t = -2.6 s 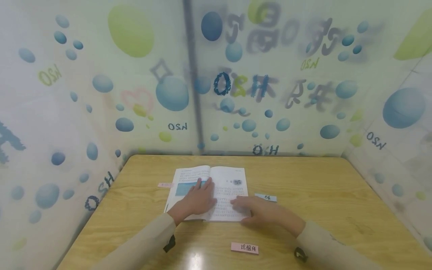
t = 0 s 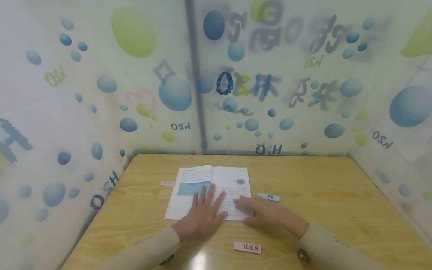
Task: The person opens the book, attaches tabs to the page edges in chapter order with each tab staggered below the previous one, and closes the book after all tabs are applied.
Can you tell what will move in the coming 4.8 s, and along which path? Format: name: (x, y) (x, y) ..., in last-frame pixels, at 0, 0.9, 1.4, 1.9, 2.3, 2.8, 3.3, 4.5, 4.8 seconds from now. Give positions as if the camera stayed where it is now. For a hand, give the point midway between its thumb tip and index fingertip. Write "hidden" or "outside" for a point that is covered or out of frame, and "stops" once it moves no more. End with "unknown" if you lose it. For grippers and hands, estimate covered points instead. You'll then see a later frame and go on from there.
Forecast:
blue sticky tab pad: (269, 197) (269, 197) (269, 197) (269, 197) (255, 197) (245, 200) (242, 200) stops
left hand: (221, 201) (221, 215) (218, 214) (216, 206) (234, 199) (237, 202) (234, 203) stops
right hand: (235, 213) (248, 198) (267, 198) (268, 201) (253, 201) (244, 202) (242, 203) stops

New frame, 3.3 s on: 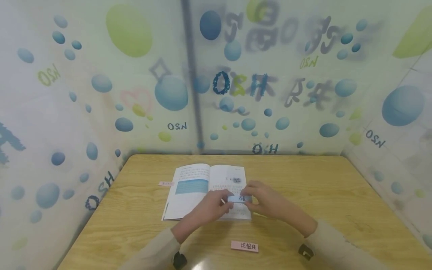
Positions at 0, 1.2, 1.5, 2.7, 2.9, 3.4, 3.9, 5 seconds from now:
blue sticky tab pad: (240, 199) (239, 201) (239, 201) (233, 203) (233, 203) (234, 203) (229, 213) (223, 231)
single blue sticky tab: hidden hidden hidden (235, 199) (235, 199) (236, 200) (252, 185) (255, 184)
left hand: (231, 203) (230, 206) (230, 206) (230, 207) (229, 207) (228, 208) (220, 216) (210, 228)
right hand: (239, 202) (237, 203) (238, 205) (234, 203) (233, 203) (235, 202) (253, 189) (257, 189)

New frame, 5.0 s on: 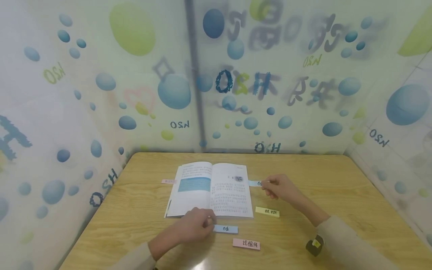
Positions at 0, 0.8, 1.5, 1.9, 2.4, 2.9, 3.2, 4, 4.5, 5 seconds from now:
left hand: (212, 226) (217, 209) (227, 201) (237, 186) (240, 178) (241, 179) (240, 180) (235, 190) (221, 204) (213, 207)
right hand: (259, 187) (258, 187) (256, 186) (256, 186) (255, 188) (256, 188) (256, 189) (261, 184) (261, 179) (242, 192)

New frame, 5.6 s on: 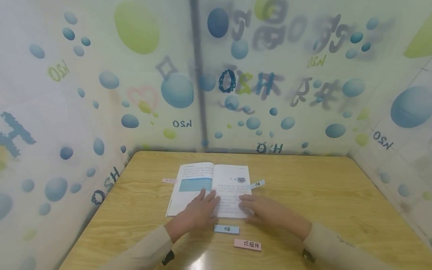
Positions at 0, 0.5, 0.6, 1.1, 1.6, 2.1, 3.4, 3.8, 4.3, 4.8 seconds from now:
left hand: (215, 208) (222, 209) (223, 209) (225, 209) (225, 209) (212, 179) (181, 190) (202, 193) (210, 204) (208, 201)
right hand: (239, 212) (239, 213) (239, 213) (239, 212) (233, 200) (246, 182) (238, 204) (237, 211) stops

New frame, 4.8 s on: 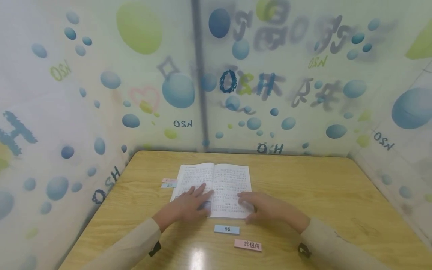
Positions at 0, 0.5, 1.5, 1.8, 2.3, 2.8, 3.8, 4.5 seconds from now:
left hand: (208, 201) (217, 205) (233, 211) (236, 208) (227, 195) (210, 178) (200, 191) (209, 202)
right hand: (238, 212) (240, 214) (240, 207) (238, 200) (245, 191) (250, 196) (240, 208) (235, 212)

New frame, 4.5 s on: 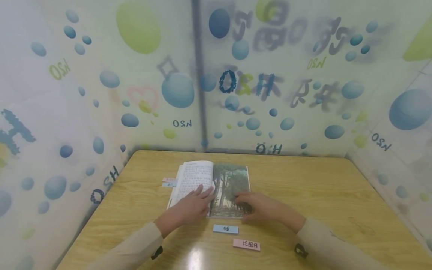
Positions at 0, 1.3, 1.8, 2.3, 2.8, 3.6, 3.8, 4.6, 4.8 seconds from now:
left hand: (208, 202) (217, 204) (227, 207) (227, 205) (224, 195) (200, 176) (196, 175) (194, 185) (203, 192)
right hand: (234, 212) (238, 212) (239, 208) (236, 202) (246, 189) (247, 202) (246, 203) (239, 206) (237, 209)

